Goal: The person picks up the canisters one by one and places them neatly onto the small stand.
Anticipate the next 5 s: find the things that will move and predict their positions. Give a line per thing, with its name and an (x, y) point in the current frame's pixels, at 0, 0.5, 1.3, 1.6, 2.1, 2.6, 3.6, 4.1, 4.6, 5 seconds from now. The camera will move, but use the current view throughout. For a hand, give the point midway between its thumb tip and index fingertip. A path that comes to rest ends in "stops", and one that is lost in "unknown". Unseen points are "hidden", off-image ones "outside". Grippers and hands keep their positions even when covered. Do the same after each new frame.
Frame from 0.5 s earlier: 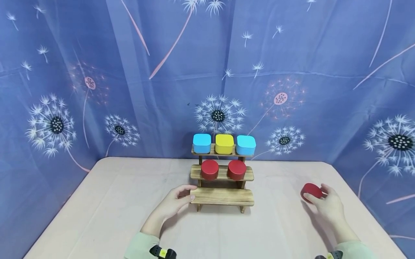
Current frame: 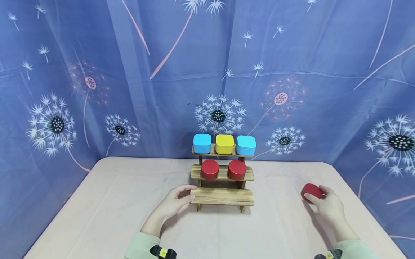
red round canister: (312, 193) (311, 193) (298, 186) (294, 185) (287, 183) (283, 184) (268, 186) (259, 189) (248, 190) (240, 193)
right hand: (316, 190) (315, 189) (302, 183) (298, 182) (290, 180) (286, 181) (270, 184) (261, 187) (249, 189) (242, 192)

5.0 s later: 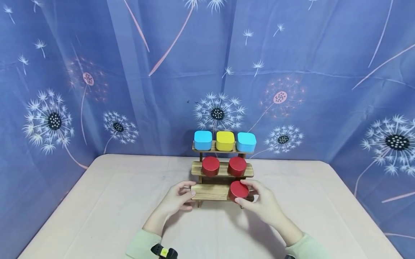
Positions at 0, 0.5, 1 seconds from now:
red round canister: (239, 191) (228, 191) (225, 189)
right hand: (240, 190) (230, 192) (225, 190)

